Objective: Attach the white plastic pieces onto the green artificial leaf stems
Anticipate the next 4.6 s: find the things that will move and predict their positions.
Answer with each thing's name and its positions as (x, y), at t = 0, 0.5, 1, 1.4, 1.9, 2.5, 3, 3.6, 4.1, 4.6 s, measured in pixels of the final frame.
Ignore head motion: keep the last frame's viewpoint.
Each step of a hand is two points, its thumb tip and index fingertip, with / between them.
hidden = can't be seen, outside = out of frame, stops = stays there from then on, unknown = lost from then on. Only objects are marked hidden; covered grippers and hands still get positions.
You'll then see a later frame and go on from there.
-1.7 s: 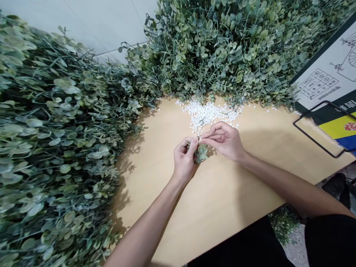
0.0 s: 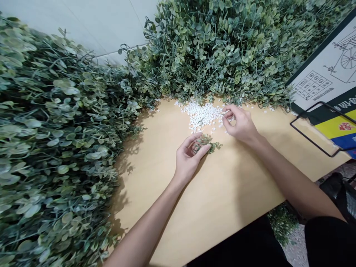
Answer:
green artificial leaf sprig: (205, 144) (208, 145) (200, 143) (201, 146) (199, 151) stops
small white plastic piece: hidden hidden (213, 119) (210, 123) (203, 132) (203, 135) (202, 136) (201, 139) stops
left hand: (210, 147)/(202, 135) (204, 142)/(199, 134) (211, 149)/(195, 133) (206, 144)/(201, 142) (201, 141)/(203, 148) (202, 141)/(201, 150) stops
right hand: (224, 118)/(222, 112) (218, 126)/(209, 122) (219, 121)/(212, 120) (210, 126)/(214, 118) (206, 133)/(207, 127) (205, 136)/(206, 130) (204, 138)/(207, 128) (203, 143)/(209, 130) (203, 143)/(210, 133) (203, 146)/(209, 135)

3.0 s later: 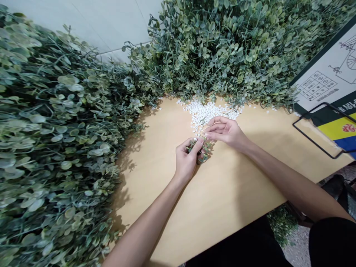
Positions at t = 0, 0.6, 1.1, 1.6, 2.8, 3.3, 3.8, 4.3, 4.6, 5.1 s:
green artificial leaf sprig: (201, 150) (200, 150) (200, 150) (200, 151) (198, 144) (194, 144) (190, 146) stops
small white plastic piece: hidden hidden hidden hidden hidden (213, 123) (205, 136) stops
left hand: (204, 139)/(202, 149) (202, 140)/(200, 148) (202, 140)/(200, 149) (202, 141)/(200, 150) (210, 145)/(203, 138) (207, 142)/(203, 143) (202, 139)/(199, 148) stops
right hand: (207, 137)/(209, 127) (205, 142)/(211, 129) (205, 142)/(212, 132) (205, 145)/(211, 134) (219, 126)/(208, 123) (213, 125)/(213, 120) (207, 138)/(208, 130) (207, 140)/(209, 130) stops

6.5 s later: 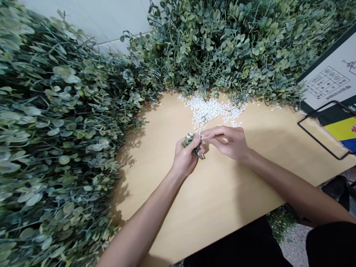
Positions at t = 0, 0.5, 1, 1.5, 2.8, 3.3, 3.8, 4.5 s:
green artificial leaf sprig: (192, 143) (190, 142) (190, 142) (190, 143) (191, 143) (208, 137) hidden hidden
left hand: (202, 136)/(202, 140) (203, 136)/(201, 141) (202, 134)/(201, 140) (203, 135)/(201, 143) (201, 134)/(201, 141) (201, 136)/(200, 128) (205, 137)/(204, 129) (203, 135)/(205, 131)
right hand: (208, 139)/(206, 139) (206, 140)/(208, 141) (208, 141)/(208, 142) (208, 141)/(210, 144) (208, 141)/(211, 142) (225, 135)/(236, 127) (295, 156)/(277, 116) (239, 7)/(232, 2)

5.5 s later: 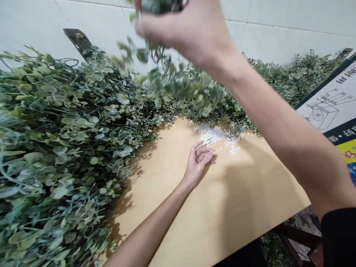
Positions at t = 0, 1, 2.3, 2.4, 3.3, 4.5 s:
bunch of green artificial leaf stems: (175, 63) (184, 135) (188, 137) stops
green artificial leaf sprig: hidden hidden (128, 129) (143, 136) (243, 190) (221, 163)
left hand: (211, 153)/(204, 143) (196, 148)/(175, 141) (134, 122)/(119, 114) unknown
right hand: (147, 30)/(136, 29) (216, 147)/(205, 120) (184, 99)/(186, 92) (190, 104)/(191, 97) (235, 135)/(233, 134) (240, 135)/(241, 139)

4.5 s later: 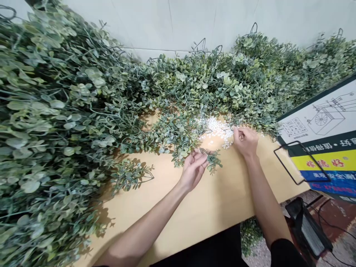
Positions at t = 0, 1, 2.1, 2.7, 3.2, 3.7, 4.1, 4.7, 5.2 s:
green artificial leaf sprig: (211, 159) (218, 157) (213, 158) (214, 161) (213, 161) (212, 160) (211, 163) stops
small white plastic piece: hidden hidden hidden (224, 133) (219, 141) (215, 152) (215, 150) (212, 149) (212, 149)
left hand: (206, 156)/(202, 152) (215, 168)/(209, 165) (214, 168)/(211, 164) (217, 168)/(205, 157) (213, 167)/(204, 157) (210, 157)/(208, 151) (208, 155)/(207, 152) stops
right hand: (235, 130)/(235, 133) (221, 139)/(220, 137) (225, 136)/(223, 137) (225, 136)/(224, 133) (219, 143)/(221, 138) (215, 155)/(217, 148) (216, 152)/(217, 147) (215, 150)/(214, 146) (215, 151)/(213, 146)

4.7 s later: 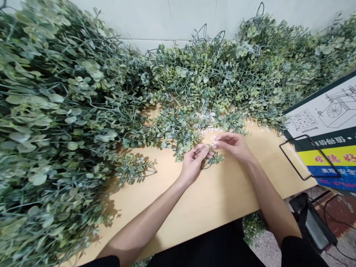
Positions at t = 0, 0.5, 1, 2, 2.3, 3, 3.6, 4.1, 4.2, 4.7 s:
green artificial leaf cluster: (233, 122) (233, 122) (233, 122) (254, 103) outside hidden hidden hidden hidden hidden
small white plastic piece: hidden hidden hidden hidden hidden (216, 135) (213, 142) (210, 145) stops
right hand: (218, 144)/(216, 141) (217, 145)/(216, 141) (215, 150)/(215, 144) (257, 81)/(251, 78) (252, 89)/(249, 85) (219, 137)/(213, 135) (214, 143)/(216, 138) (213, 147)/(215, 141) stops

